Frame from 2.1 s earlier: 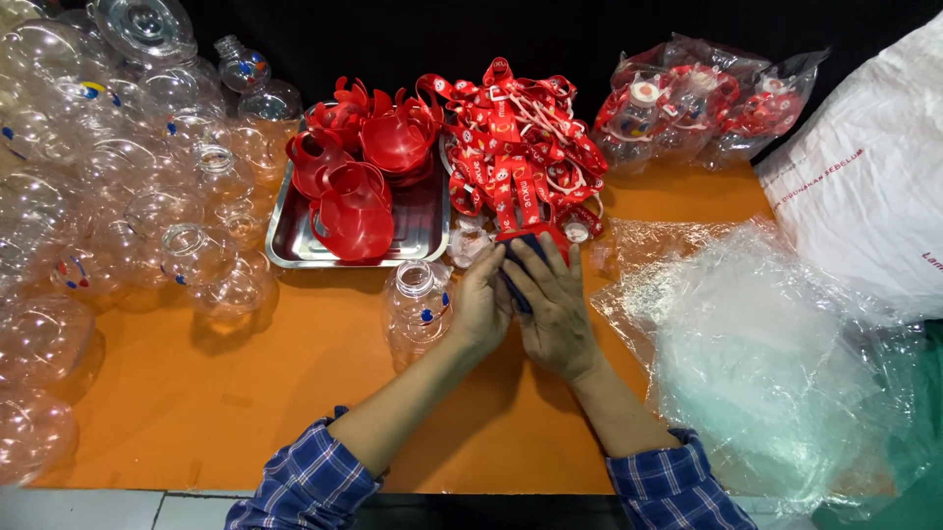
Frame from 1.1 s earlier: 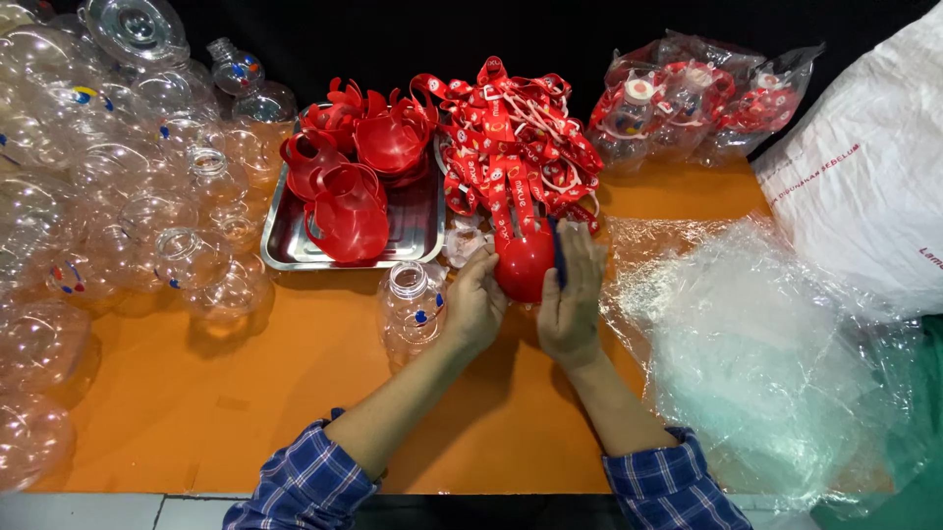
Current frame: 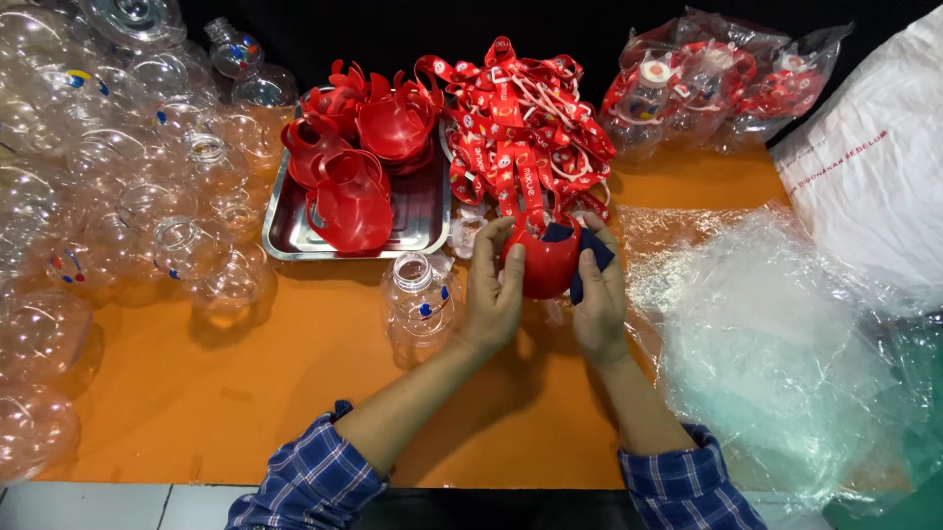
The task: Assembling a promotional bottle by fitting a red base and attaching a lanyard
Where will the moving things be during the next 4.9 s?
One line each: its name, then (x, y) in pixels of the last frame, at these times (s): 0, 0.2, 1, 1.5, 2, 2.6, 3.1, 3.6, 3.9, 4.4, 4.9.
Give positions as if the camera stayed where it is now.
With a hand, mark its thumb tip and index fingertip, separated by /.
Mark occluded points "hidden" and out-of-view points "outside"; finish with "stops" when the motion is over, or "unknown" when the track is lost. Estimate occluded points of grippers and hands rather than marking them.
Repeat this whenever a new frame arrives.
red plastic bottle base: (541, 262) (541, 260) (516, 257) (527, 293) (519, 284) (518, 252) (495, 260) (499, 269) (506, 275) (532, 306) (516, 291)
dark blue cloth: (588, 256) (584, 256) (512, 297) (550, 263) (540, 262) (513, 263) (508, 251) (525, 258) (522, 267) (543, 269) (544, 269)
left hand: (514, 245)/(514, 218) (529, 253)/(518, 221) (491, 237)/(518, 236) (500, 263)/(517, 261) (485, 256)/(504, 247) (491, 243)/(510, 240) (476, 241)/(503, 232) (483, 243)/(510, 237) (481, 254)/(505, 241) (507, 262)/(530, 254) (486, 263)/(503, 253)
right hand: (587, 251)/(583, 215) (591, 245)/(582, 215) (505, 302)/(491, 287) (539, 263)/(552, 257) (536, 284)/(534, 264) (515, 293)/(496, 283) (513, 310)/(489, 271) (515, 289)/(505, 285) (518, 287)/(509, 281) (557, 267)/(558, 261) (536, 280)/(542, 260)

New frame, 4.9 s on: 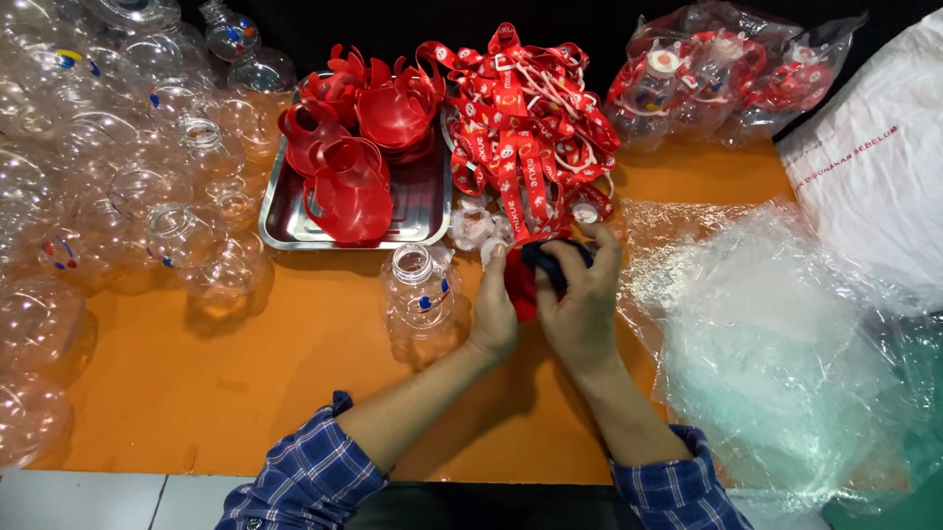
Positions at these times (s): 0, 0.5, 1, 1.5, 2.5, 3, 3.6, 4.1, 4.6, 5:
red plastic bottle base: (522, 283) (519, 282) (518, 249) (521, 246) (534, 262) (526, 288) (513, 243) (511, 240) (514, 247) (527, 248)
dark blue cloth: (551, 261) (534, 263) (508, 276) (506, 279) (520, 273) (539, 258) (509, 270) (507, 261) (496, 275) (514, 264)
left hand: (491, 254)/(508, 244) (482, 255)/(500, 249) (505, 230)/(516, 224) (485, 233)/(508, 234) (492, 262)/(514, 256) (503, 258)/(516, 246) (492, 232)/(504, 232) (483, 227)/(504, 230) (488, 232)/(508, 230) (481, 241)/(501, 234)
right hand: (543, 271)/(549, 251) (524, 270)/(534, 259) (511, 298)/(506, 277) (514, 306)/(495, 276) (523, 285)/(523, 268) (549, 269)/(550, 252) (520, 302)/(514, 287) (518, 314)/(495, 273) (514, 331)/(485, 280) (521, 332)/(499, 275)

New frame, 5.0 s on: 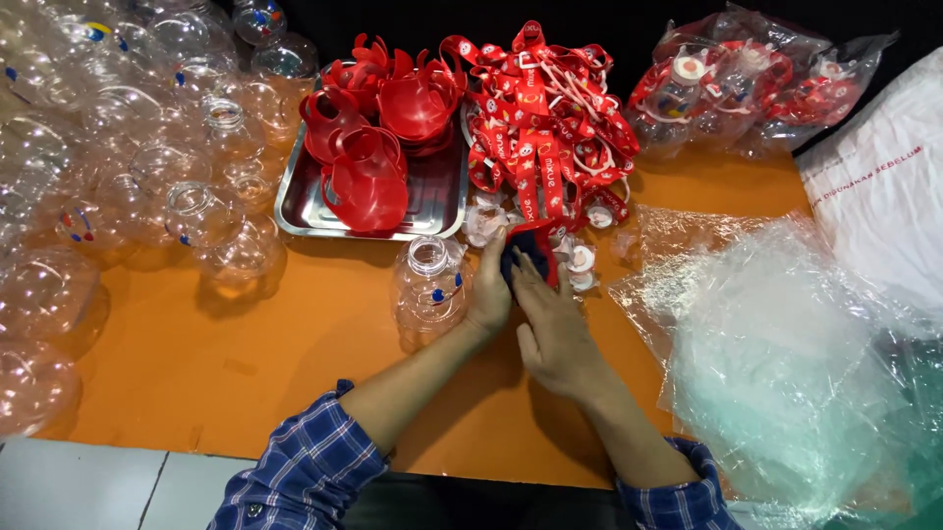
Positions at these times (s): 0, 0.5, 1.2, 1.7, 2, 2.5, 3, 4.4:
red plastic bottle base: (536, 244) (574, 252) (523, 234) (535, 252) (579, 231) (577, 221) (587, 279) (581, 277)
dark blue cloth: (523, 259) (517, 258) (532, 249) (564, 259) (631, 250) (553, 264) (632, 229) (494, 361)
left hand: (491, 236)/(511, 229) (499, 248)/(526, 247) (520, 238)/(526, 224) (521, 223)/(538, 221) (545, 240)/(535, 212) (550, 258)/(530, 197) (565, 272)/(561, 205) (554, 282)/(578, 232)
right hand: (527, 328)/(507, 270) (528, 308)/(528, 248) (517, 290)/(514, 249) (529, 276)/(527, 277) (614, 245)/(599, 242) (548, 272)/(559, 221) (628, 246)/(598, 257) (623, 259)/(608, 266)

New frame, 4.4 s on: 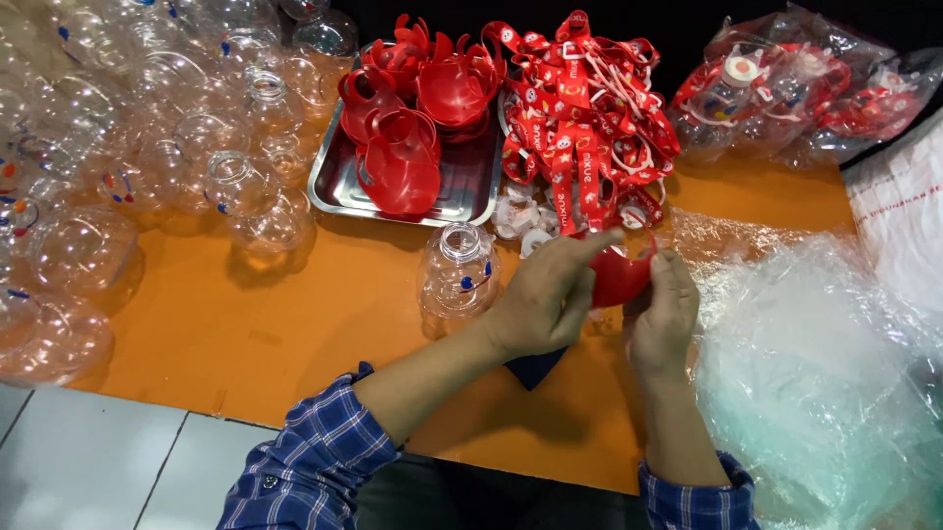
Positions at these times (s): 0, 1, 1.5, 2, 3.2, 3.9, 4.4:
red plastic bottle base: (617, 275) (539, 319) (526, 320) (540, 317) (565, 316) (525, 253) (509, 266)
clear snowman-shaped bottle: (458, 275) (485, 275) (495, 261) (521, 255) (561, 290) (530, 237) (517, 252)
left hand: (591, 278)/(624, 228) (506, 284)/(518, 205) (525, 238)/(507, 221) (546, 292)/(524, 185) (555, 334)/(579, 259) (552, 293)/(509, 225) (533, 312)/(513, 224)
right hand: (660, 261)/(644, 268) (563, 277)/(561, 303) (560, 274)/(550, 303) (580, 272)/(566, 295) (591, 290)/(591, 226) (505, 313)/(555, 231) (497, 323)/(517, 255)

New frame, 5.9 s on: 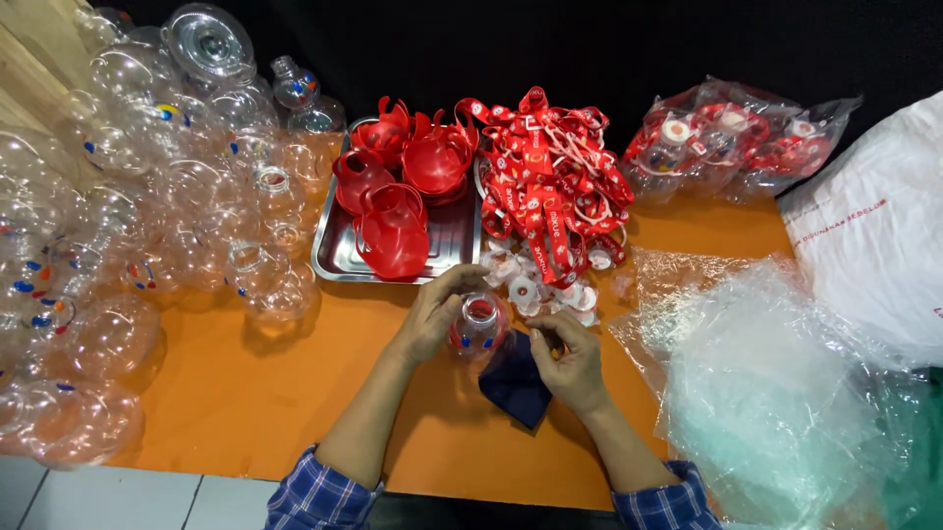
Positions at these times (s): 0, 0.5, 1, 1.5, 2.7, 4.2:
red lanyard with pink ring: hidden hidden hidden hidden (601, 133) (737, 356)
left hand: (456, 300)/(490, 271) (452, 291)/(492, 270) (490, 198)/(521, 205) (546, 115)/(551, 141) (607, 83)/(587, 95) (784, 251)/(773, 238)
right hand: (534, 331)/(526, 325) (529, 262)/(528, 251) (550, 207)/(555, 192) (538, 169)/(550, 150) (622, 111)/(615, 83) (734, 343)/(738, 237)

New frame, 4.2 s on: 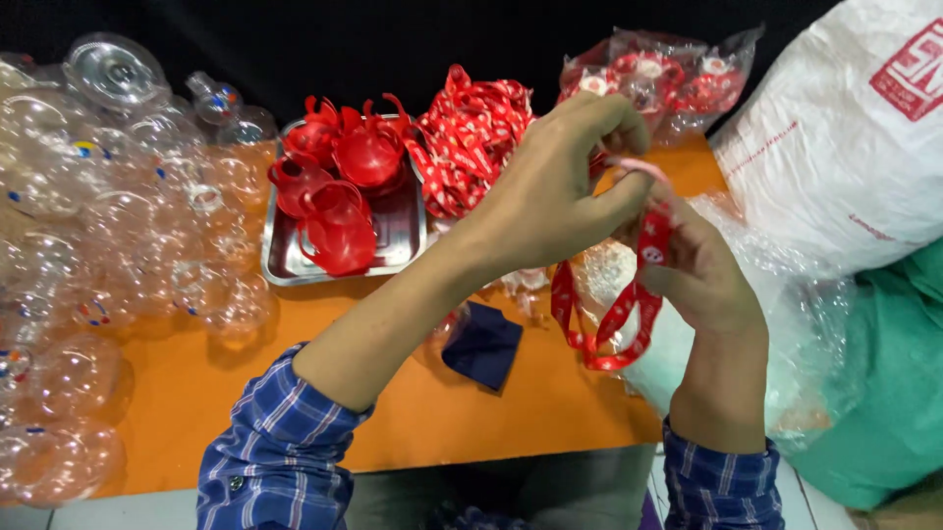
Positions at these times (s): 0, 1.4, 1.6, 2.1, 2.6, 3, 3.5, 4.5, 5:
red lanyard with pink ring: (626, 280) (546, 363) (547, 350) (512, 360) (531, 358) (529, 362) (531, 362) (525, 363) (523, 367)
left hand: (635, 177)/(625, 166) (424, 404)/(427, 398) (403, 397)/(401, 400) (492, 400)/(465, 345) (506, 369)/(517, 351) (490, 359)/(506, 333) (490, 364)/(491, 348) (482, 379)/(470, 359) (478, 375)/(485, 378)
right hand: (631, 270)/(626, 173) (647, 292)/(644, 284) (656, 282)/(661, 271) (544, 302)/(542, 288) (572, 303)/(566, 284) (572, 333)/(567, 308) (575, 345)/(577, 298) (491, 382)/(481, 346) (499, 372)/(487, 341)

